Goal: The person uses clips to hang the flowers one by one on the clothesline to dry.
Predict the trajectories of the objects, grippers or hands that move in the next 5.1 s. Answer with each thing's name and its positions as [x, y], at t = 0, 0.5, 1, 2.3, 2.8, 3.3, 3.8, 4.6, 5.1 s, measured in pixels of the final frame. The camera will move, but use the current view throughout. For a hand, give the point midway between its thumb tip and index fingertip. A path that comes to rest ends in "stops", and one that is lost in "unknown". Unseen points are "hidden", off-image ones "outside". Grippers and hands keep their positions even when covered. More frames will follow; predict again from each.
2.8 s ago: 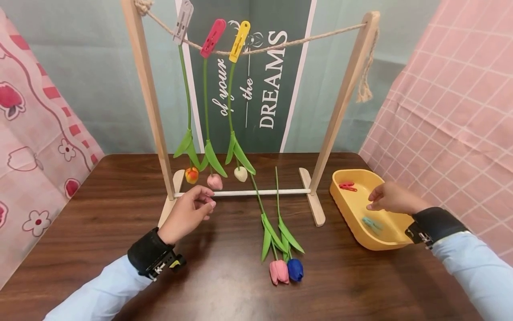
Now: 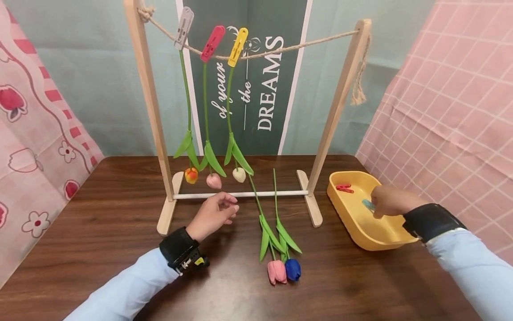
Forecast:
light blue clothespin: hidden [364, 191] [348, 188] [318, 196] [314, 196] [314, 194] [314, 189] [318, 169] [317, 145]
pink artificial tulip: [265, 228] [265, 228] [265, 228] [265, 228] [266, 229] [266, 226] [272, 222] [278, 212] [277, 190]
left hand: [241, 207] [251, 204] [258, 201] [265, 203] [265, 204] [266, 201] [273, 194] [284, 184] [284, 171]

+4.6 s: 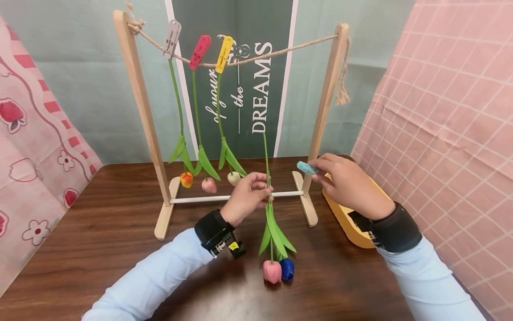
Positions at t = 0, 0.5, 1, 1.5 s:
light blue clothespin: [306, 169] [304, 145] [301, 126] [301, 96]
pink artificial tulip: [270, 211] [267, 189] [262, 169] [257, 151]
left hand: [275, 185] [274, 171] [269, 152] [265, 138]
right hand: [317, 173] [318, 147] [316, 124] [318, 93]

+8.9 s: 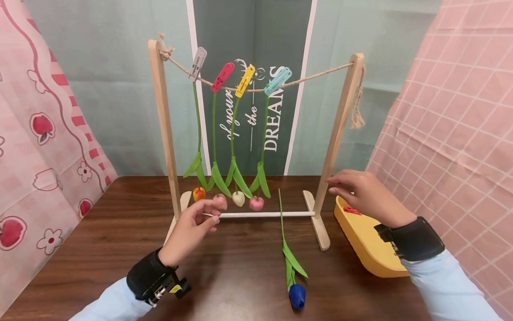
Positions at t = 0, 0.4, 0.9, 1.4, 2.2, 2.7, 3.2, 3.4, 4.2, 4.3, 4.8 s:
red clothespin: [353, 210] [353, 210] [353, 210] [353, 210] [353, 210] [352, 208] [351, 208] [351, 208] [359, 204] [361, 203] [367, 199]
left hand: [224, 214] [220, 220] [219, 229] [220, 234] [216, 239] [216, 239] [214, 240] [215, 240] [217, 238] [217, 238] [225, 235]
right hand: [336, 190] [345, 194] [360, 199] [364, 204] [361, 211] [363, 213] [364, 215] [364, 216] [370, 210] [373, 209] [380, 204]

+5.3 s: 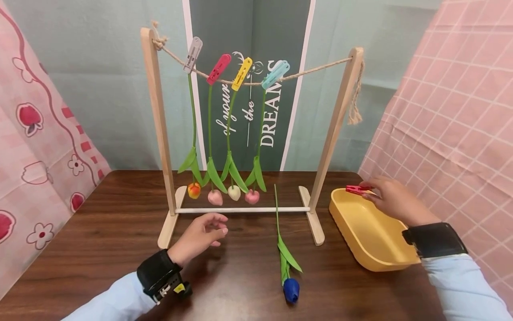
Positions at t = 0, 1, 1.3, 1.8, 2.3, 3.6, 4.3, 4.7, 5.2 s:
red clothespin: [358, 191] [339, 199] [334, 203] [330, 209] [330, 213] [326, 216] [328, 205] [332, 194] [334, 176]
blue artificial tulip: [281, 243] [281, 243] [281, 243] [281, 243] [281, 243] [282, 243] [286, 239] [289, 231] [294, 220]
left hand: [231, 228] [262, 221] [268, 219] [278, 218] [282, 217] [285, 220] [293, 211] [298, 205] [305, 197]
right hand: [369, 194] [352, 204] [348, 207] [342, 212] [342, 214] [338, 220] [342, 207] [347, 196] [350, 177]

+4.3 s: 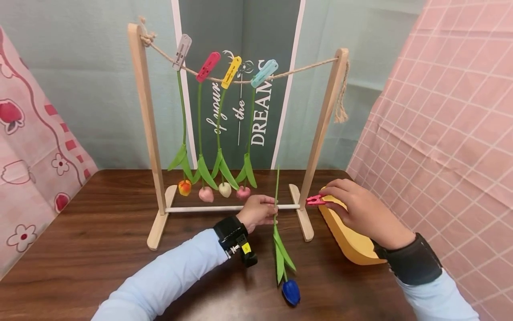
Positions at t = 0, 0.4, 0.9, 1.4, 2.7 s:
red clothespin: [316, 201] [320, 189] [322, 173] [322, 156] [324, 88]
blue artificial tulip: [277, 235] [279, 227] [283, 215] [284, 196] [284, 161]
left hand: [283, 208] [288, 202] [294, 193] [295, 178] [293, 143]
right hand: [329, 203] [334, 191] [337, 174] [340, 155] [344, 85]

